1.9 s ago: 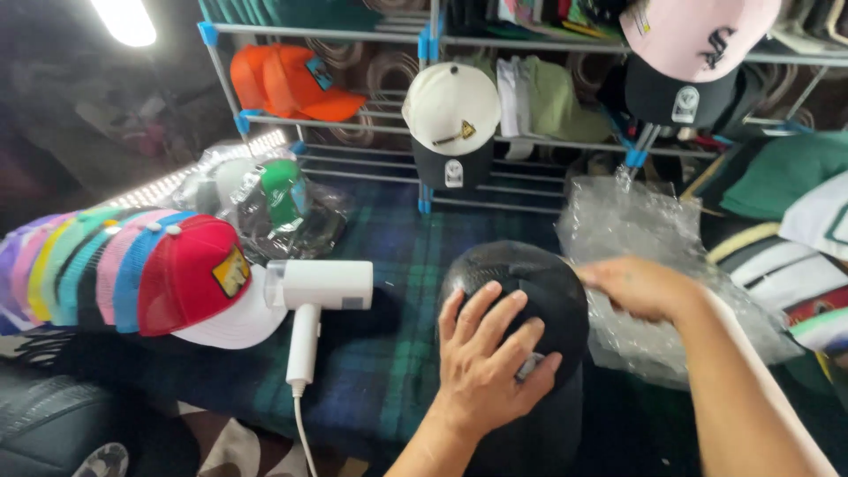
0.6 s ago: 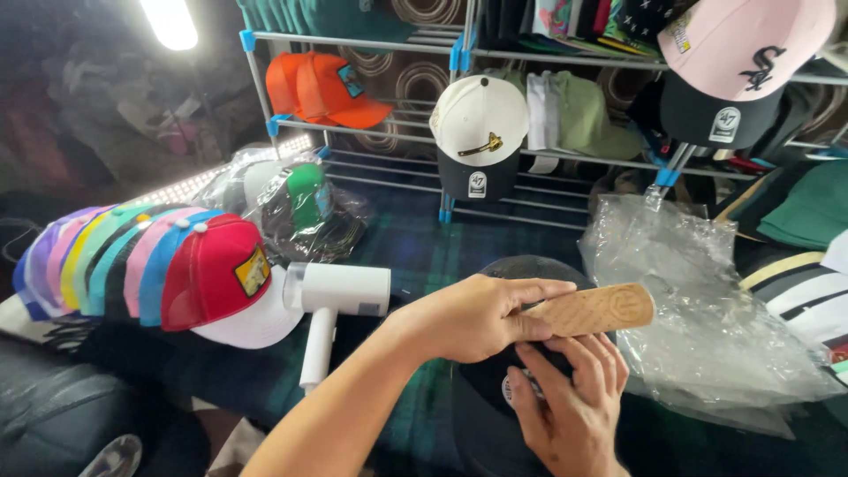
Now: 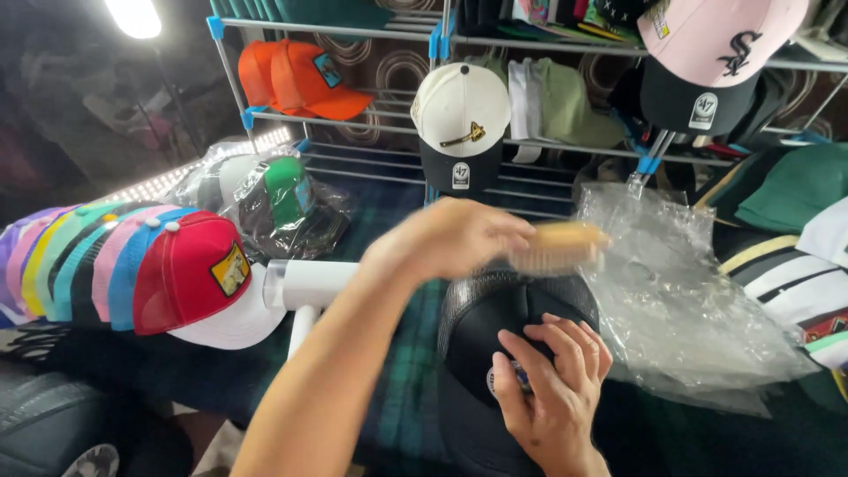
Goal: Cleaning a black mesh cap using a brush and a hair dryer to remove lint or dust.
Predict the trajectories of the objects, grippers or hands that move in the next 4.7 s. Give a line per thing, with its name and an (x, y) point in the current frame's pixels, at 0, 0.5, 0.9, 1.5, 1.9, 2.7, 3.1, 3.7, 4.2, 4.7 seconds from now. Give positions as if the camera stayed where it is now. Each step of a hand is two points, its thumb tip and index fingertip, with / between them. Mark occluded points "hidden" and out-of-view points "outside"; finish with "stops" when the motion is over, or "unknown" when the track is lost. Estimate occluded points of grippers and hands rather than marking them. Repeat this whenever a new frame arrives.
wooden bristle brush: (550, 242) (498, 221) (437, 271) (422, 295) (412, 346) (422, 306) (429, 330) (425, 294) (418, 322) (417, 318)
left hand: (512, 237)/(521, 233) (473, 230)/(471, 239) (400, 285)/(409, 289) (384, 332)/(396, 315) (405, 388)/(404, 352) (394, 338)/(412, 306) (416, 372)/(421, 335) (408, 342)/(409, 311) (378, 359)/(396, 349) (394, 375)/(400, 332)
right hand: (500, 355)/(501, 338) (502, 356)/(505, 336) (497, 355)/(518, 339) (528, 329)/(527, 333) (524, 331)/(525, 334) (527, 332)/(526, 336) (531, 328)/(529, 335) (528, 326)/(525, 331) stops

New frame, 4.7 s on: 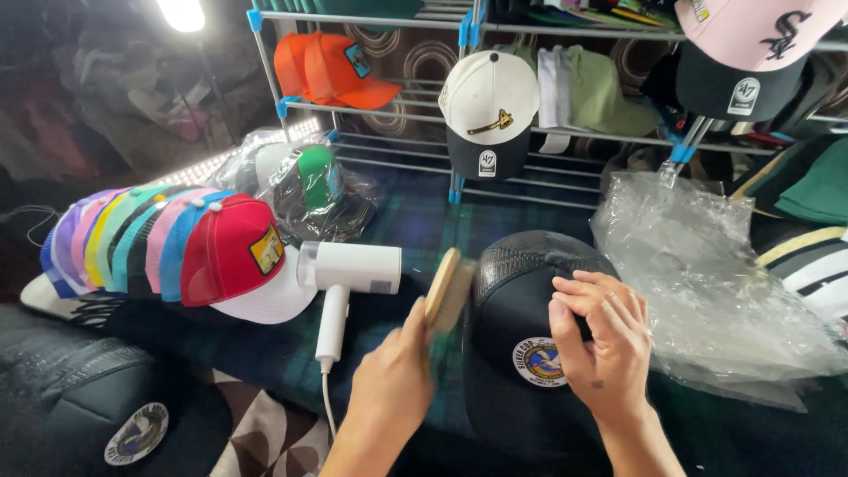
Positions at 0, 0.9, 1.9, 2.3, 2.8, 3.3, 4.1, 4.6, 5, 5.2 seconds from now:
wooden bristle brush: (447, 294) (507, 226) (555, 234) (544, 229) (440, 258) (461, 293) (616, 244) (618, 254) (597, 241) (623, 266)
left hand: (423, 348)/(429, 308) (474, 243)/(474, 248) (520, 224)/(520, 226) (493, 242)/(494, 236) (430, 320)/(426, 285) (482, 343)/(463, 333) (602, 333)/(595, 315) stops
right hand: (557, 301)/(554, 305) (560, 301)/(556, 303) (565, 303)/(558, 301) (564, 304)/(558, 305) (566, 307)/(558, 307) (505, 399)/(524, 363) (652, 270)/(640, 258) (653, 267)/(638, 263) (624, 256)/(617, 258) (662, 276)/(653, 275)

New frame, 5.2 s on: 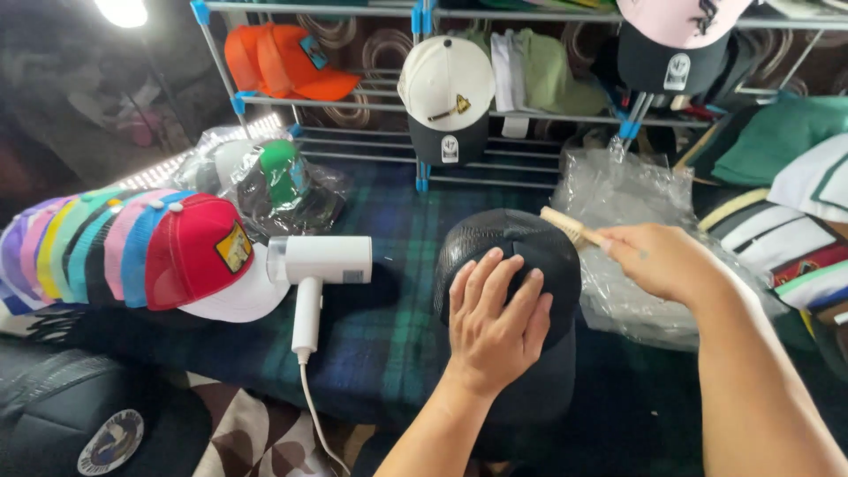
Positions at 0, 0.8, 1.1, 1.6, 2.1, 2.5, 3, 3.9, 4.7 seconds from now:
wooden bristle brush: (571, 228) (519, 213) (582, 220) (601, 319) (547, 205) (558, 240) (453, 383) (571, 380) (487, 370)
left hand: (546, 290)/(540, 273) (544, 293)/(538, 272) (544, 293)/(539, 271) (540, 298)/(539, 269) (540, 301)/(540, 272) (483, 353)/(445, 319) (400, 389)/(463, 373) (441, 382)/(463, 388) (465, 388)/(481, 383)
right hand: (604, 233)/(598, 235) (573, 226)/(555, 213) (615, 256)/(601, 245) (616, 373)/(612, 345) (587, 224)/(571, 227) (595, 310)/(598, 275) (500, 412)/(488, 372) (612, 419)/(611, 405) (540, 402)/(536, 369)

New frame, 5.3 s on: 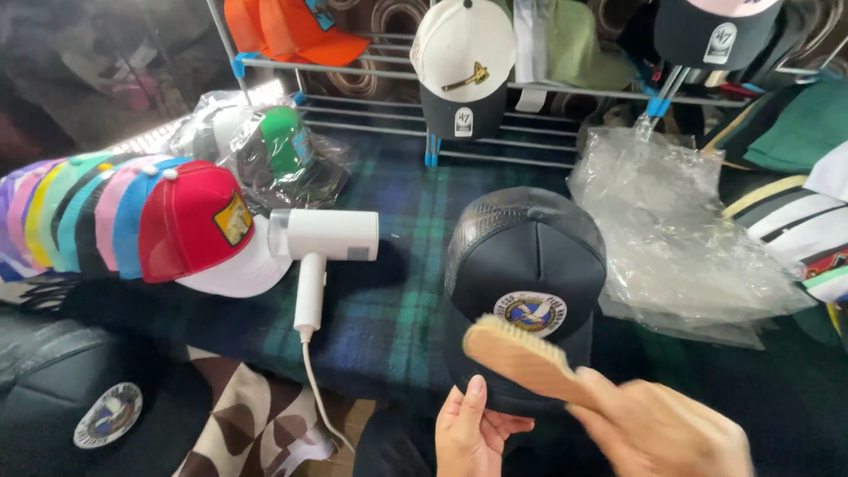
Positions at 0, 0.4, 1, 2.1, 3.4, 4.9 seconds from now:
wooden bristle brush: (526, 362) (473, 321) (543, 265) (535, 382) (550, 305) (615, 240)
left hand: (478, 382)/(498, 380) (478, 382)/(498, 380) (477, 380)/(499, 377) (465, 384)/(496, 386) (505, 304)/(512, 262) (547, 273)/(534, 249)
right hand: (590, 400)/(591, 369) (538, 354)/(543, 315) (604, 316)/(604, 296) (588, 424)/(581, 399) (606, 364)/(606, 334) (650, 266)/(637, 251)

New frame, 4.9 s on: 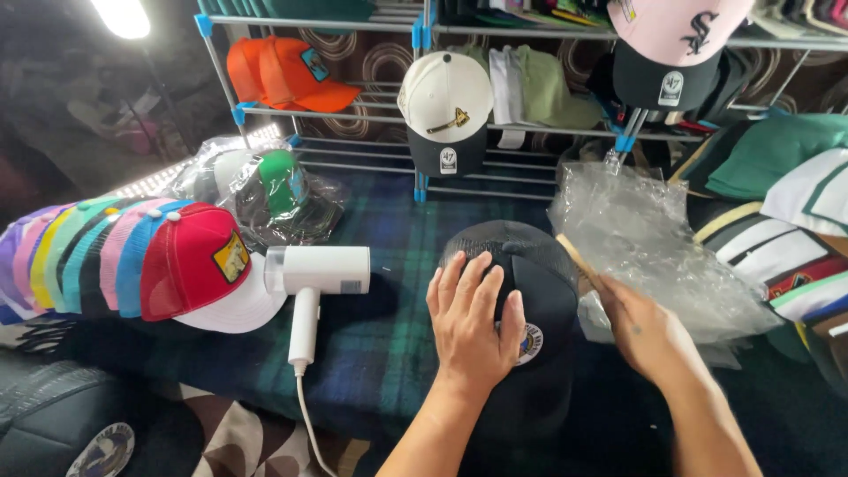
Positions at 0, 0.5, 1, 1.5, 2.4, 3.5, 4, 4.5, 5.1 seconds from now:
wooden bristle brush: (579, 262) (554, 234) (589, 306) (594, 269) (531, 219) (484, 194) (486, 204) (503, 198) (464, 201)
left hand: (512, 294)/(500, 272) (515, 293)/(501, 267) (515, 292)/(505, 271) (516, 295)/(505, 275) (507, 250)/(509, 215) (466, 190)/(450, 214) (459, 207)/(452, 216) (479, 197)/(477, 206) (443, 201)/(426, 228)
right hand: (609, 285)/(601, 271) (581, 259)/(569, 259) (600, 331)/(588, 323) (624, 331)/(612, 303) (485, 333)/(491, 314) (489, 302)/(493, 310) unknown

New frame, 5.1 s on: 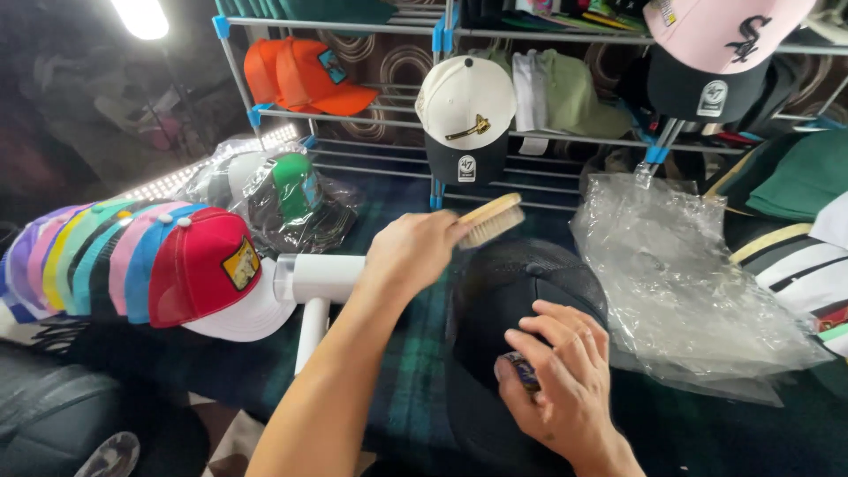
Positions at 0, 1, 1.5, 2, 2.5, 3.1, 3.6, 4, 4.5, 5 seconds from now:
wooden bristle brush: (486, 220) (423, 330) (519, 290) (499, 285) (444, 309) (450, 259) (524, 249) (583, 233) (594, 272) (607, 288)
left hand: (464, 220)/(444, 247) (412, 375)/(402, 340) (479, 342)/(483, 292) (450, 335)/(463, 291) (435, 363)/(422, 320) (408, 294)/(421, 293) (545, 308)/(520, 309) (559, 331)/(556, 316) (587, 358)/(577, 327) (591, 362)/(579, 330)
right hand: (501, 357)/(507, 337) (506, 340)/(527, 311) (508, 339)/(533, 313) (510, 341)/(531, 312) (512, 341)/(532, 313) (513, 340)/(532, 313) (527, 370)/(563, 303) (603, 340)/(608, 282) (596, 284)/(598, 303) (615, 285)/(596, 287)

